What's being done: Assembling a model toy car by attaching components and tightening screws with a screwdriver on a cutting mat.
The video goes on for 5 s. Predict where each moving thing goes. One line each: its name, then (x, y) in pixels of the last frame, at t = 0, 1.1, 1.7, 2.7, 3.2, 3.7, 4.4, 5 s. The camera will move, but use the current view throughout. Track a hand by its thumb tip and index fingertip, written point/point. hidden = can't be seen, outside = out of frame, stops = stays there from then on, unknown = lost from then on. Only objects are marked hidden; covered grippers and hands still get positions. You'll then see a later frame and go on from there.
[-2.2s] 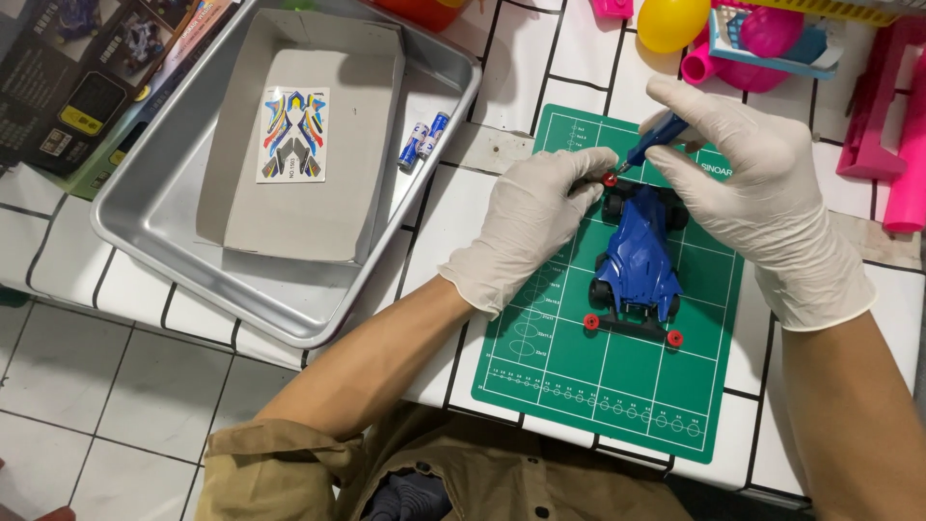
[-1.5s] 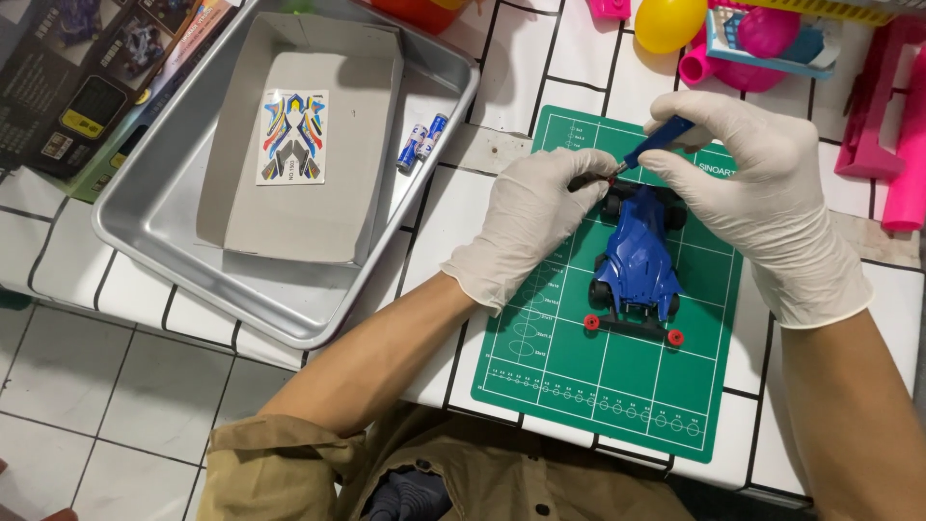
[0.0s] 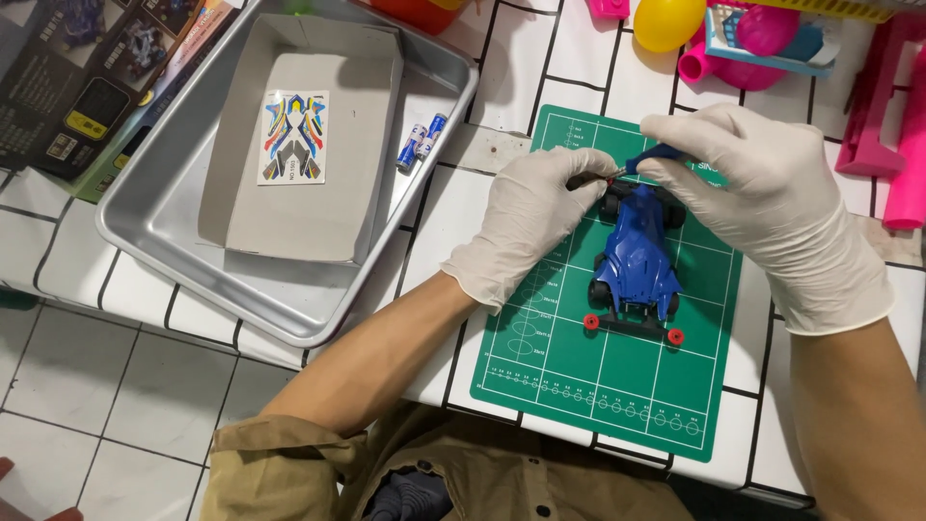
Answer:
blue-handled screwdriver: (651, 156) (652, 167) (650, 169) (781, 189) (805, 208) (787, 221) (706, 260) (705, 260)
left hand: (604, 183)/(615, 170) (604, 184)/(616, 171) (604, 183)/(617, 173) (516, 161)/(533, 130) (341, 109)/(352, 118) (524, 155)/(530, 132) (637, 263)/(658, 206) (644, 263)/(662, 204)
right hand: (643, 159)/(655, 125) (627, 178)/(640, 137) (629, 182)/(643, 145) (746, 180)/(769, 172) (771, 202)/(800, 187) (750, 219)/(770, 203) (707, 265)/(715, 250) (708, 263)/(718, 247)

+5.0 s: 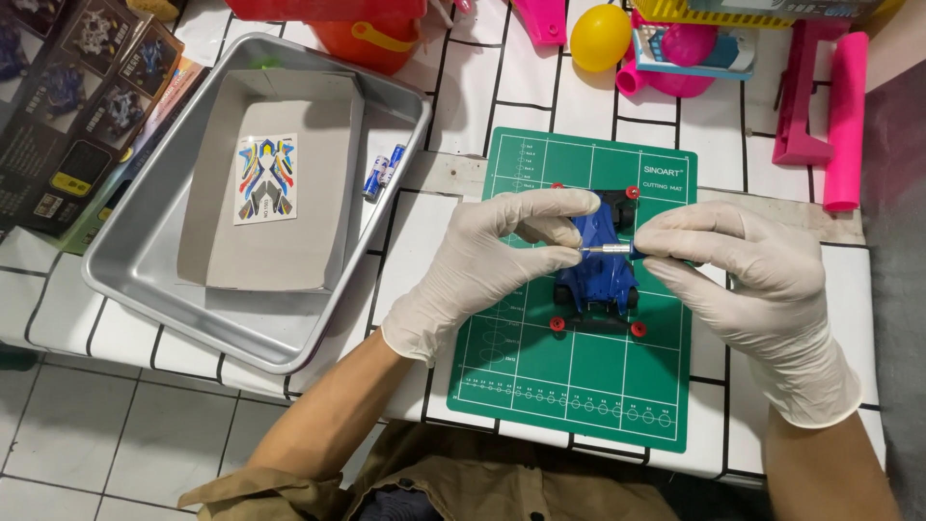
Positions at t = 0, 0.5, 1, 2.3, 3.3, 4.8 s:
blue-handled screwdriver: (638, 252) (636, 245) (653, 235) (662, 229) (605, 293) (572, 312)
left hand: (585, 260)/(592, 205) (586, 252)/(589, 198) (579, 242)/(579, 195) (579, 239)/(578, 195) (556, 278)/(543, 295) (555, 333)/(562, 324)
right hand: (642, 255)/(646, 239) (642, 247)/(640, 230) (640, 245)/(679, 207) (663, 237)/(697, 180) (610, 298)/(595, 261) (578, 308)/(555, 289)

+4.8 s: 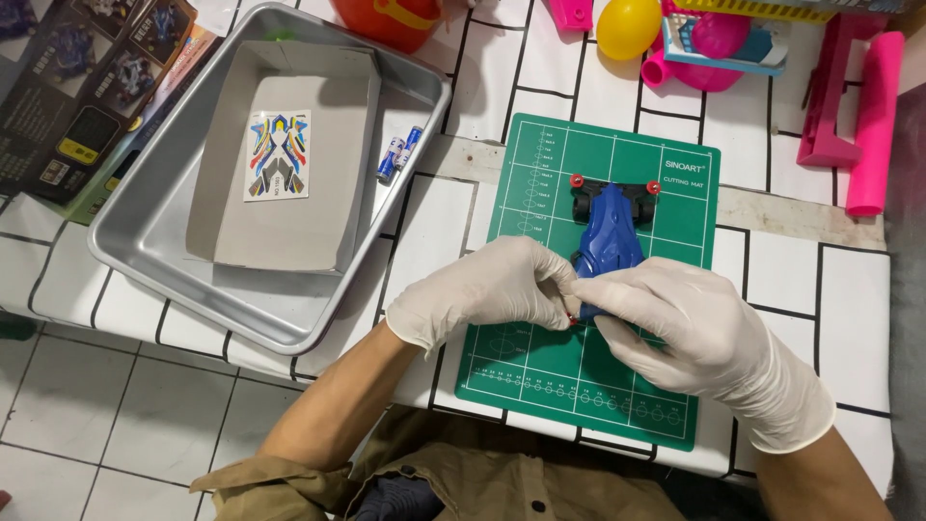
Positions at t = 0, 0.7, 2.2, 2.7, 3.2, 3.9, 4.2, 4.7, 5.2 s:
blue-handled screwdriver: (592, 308) (590, 309) (589, 318) (590, 321) (590, 320) (589, 319) (594, 317) (667, 281) (732, 233)
left hand: (569, 329)/(577, 320) (568, 326)/(576, 322) (568, 327)/(576, 323) (568, 325)/(574, 321) (568, 325)/(578, 321) (571, 325)/(578, 320) (568, 325)/(576, 321) (566, 325)/(578, 319) (472, 242)/(482, 245)
right hand: (597, 304)/(576, 284) (597, 307)/(578, 285) (604, 319)/(583, 301) (602, 335)/(579, 302) (590, 328)/(577, 302) (598, 323)/(585, 301) (589, 326)/(583, 294) (648, 289)/(674, 236) (726, 245)/(760, 181)

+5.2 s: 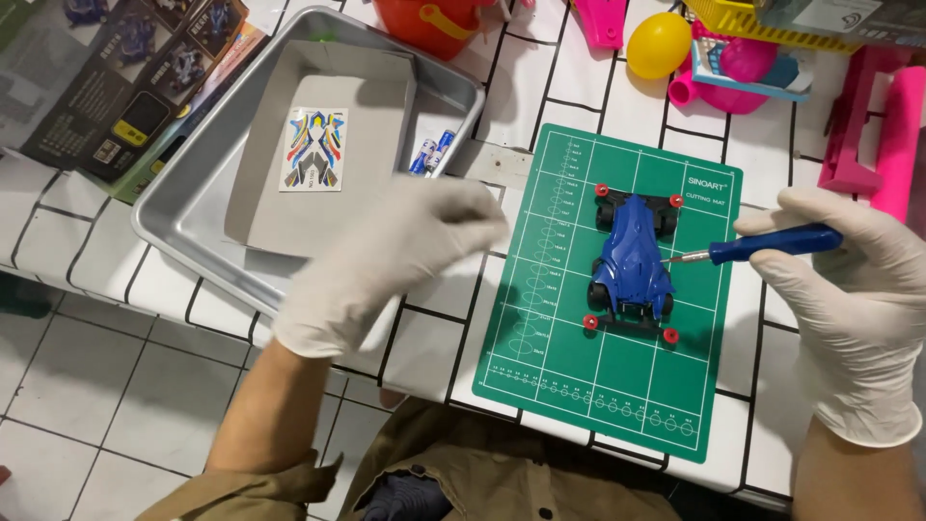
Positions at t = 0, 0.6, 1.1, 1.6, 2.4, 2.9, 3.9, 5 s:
blue-handled screwdriver: (758, 246) (791, 221) (794, 225) (775, 248) (747, 259) (743, 254) (778, 252) (737, 328)
blue model toy car: (634, 260) (634, 260) (634, 260) (634, 260) (634, 260) (634, 260) (634, 260) (640, 236)
left hand: (504, 239)/(513, 244) (316, 124)/(329, 118) (481, 141)/(494, 117) (655, 264)/(675, 202) (655, 264)/(672, 199) (654, 259)/(670, 194) (646, 253)/(688, 203) (643, 339)/(685, 285)
right hand: (751, 257)/(788, 197) (792, 221)/(835, 172) (793, 222)/(831, 173) (774, 256)/(795, 219) (741, 265)/(772, 240) (742, 259)/(771, 236) (788, 264)/(820, 211) (728, 334)/(751, 300)

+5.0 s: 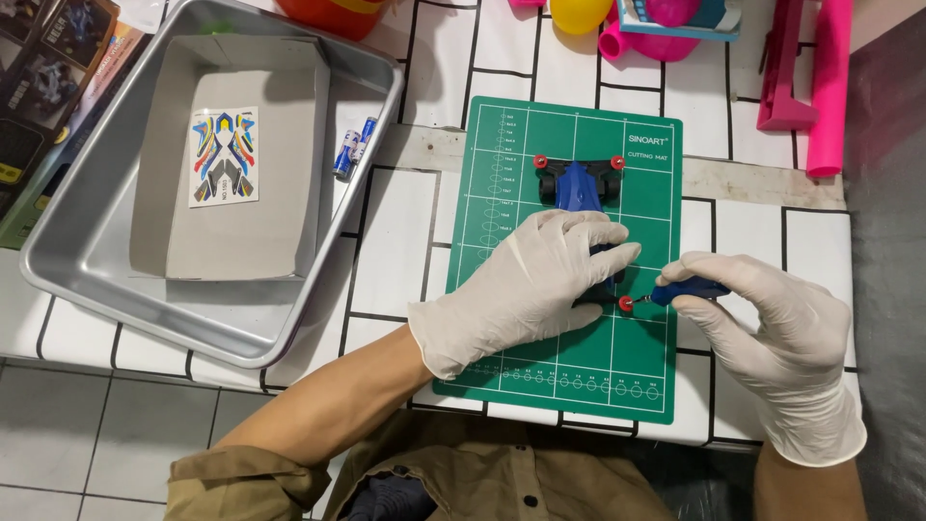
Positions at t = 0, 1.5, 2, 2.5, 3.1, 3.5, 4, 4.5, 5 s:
blue-handled screwdriver: (680, 292) (669, 296) (672, 297) (673, 294) (674, 292) (671, 295) (675, 292) (677, 292) (716, 279)
right hand: (671, 299)/(691, 261) (674, 296)/(682, 275) (683, 302)/(686, 273) (678, 299)/(696, 269) (692, 299)/(699, 262) (681, 292)/(693, 272) (678, 296)/(695, 262) (679, 304)/(705, 263) (722, 276)/(749, 246)

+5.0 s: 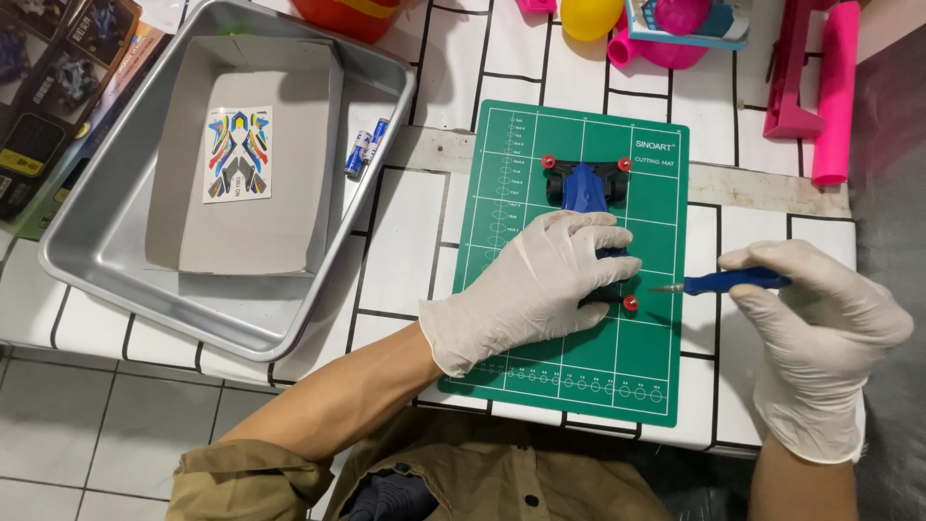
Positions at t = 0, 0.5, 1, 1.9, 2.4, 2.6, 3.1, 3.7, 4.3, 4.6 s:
blue-handled screwdriver: (722, 282) (749, 205) (722, 172) (689, 189) (693, 193) (694, 194) (704, 180) (657, 213) stops
blue model toy car: (584, 203) (585, 234) stops
left hand: (601, 309)/(632, 266) (601, 245)/(608, 185) (565, 213)/(527, 135) (580, 228)/(543, 135) (581, 227)/(548, 142) (581, 228)/(549, 140) (580, 215)/(534, 159) (584, 226)/(541, 184) (580, 228)/(542, 178) (583, 225)/(540, 167)
right hand: (728, 280)/(754, 250) (756, 217)/(796, 203) (717, 185)/(744, 170) (690, 206)/(705, 186) (686, 210)/(698, 183) (687, 209)/(698, 184) (701, 191)/(704, 176) (665, 220)/(654, 230) stops

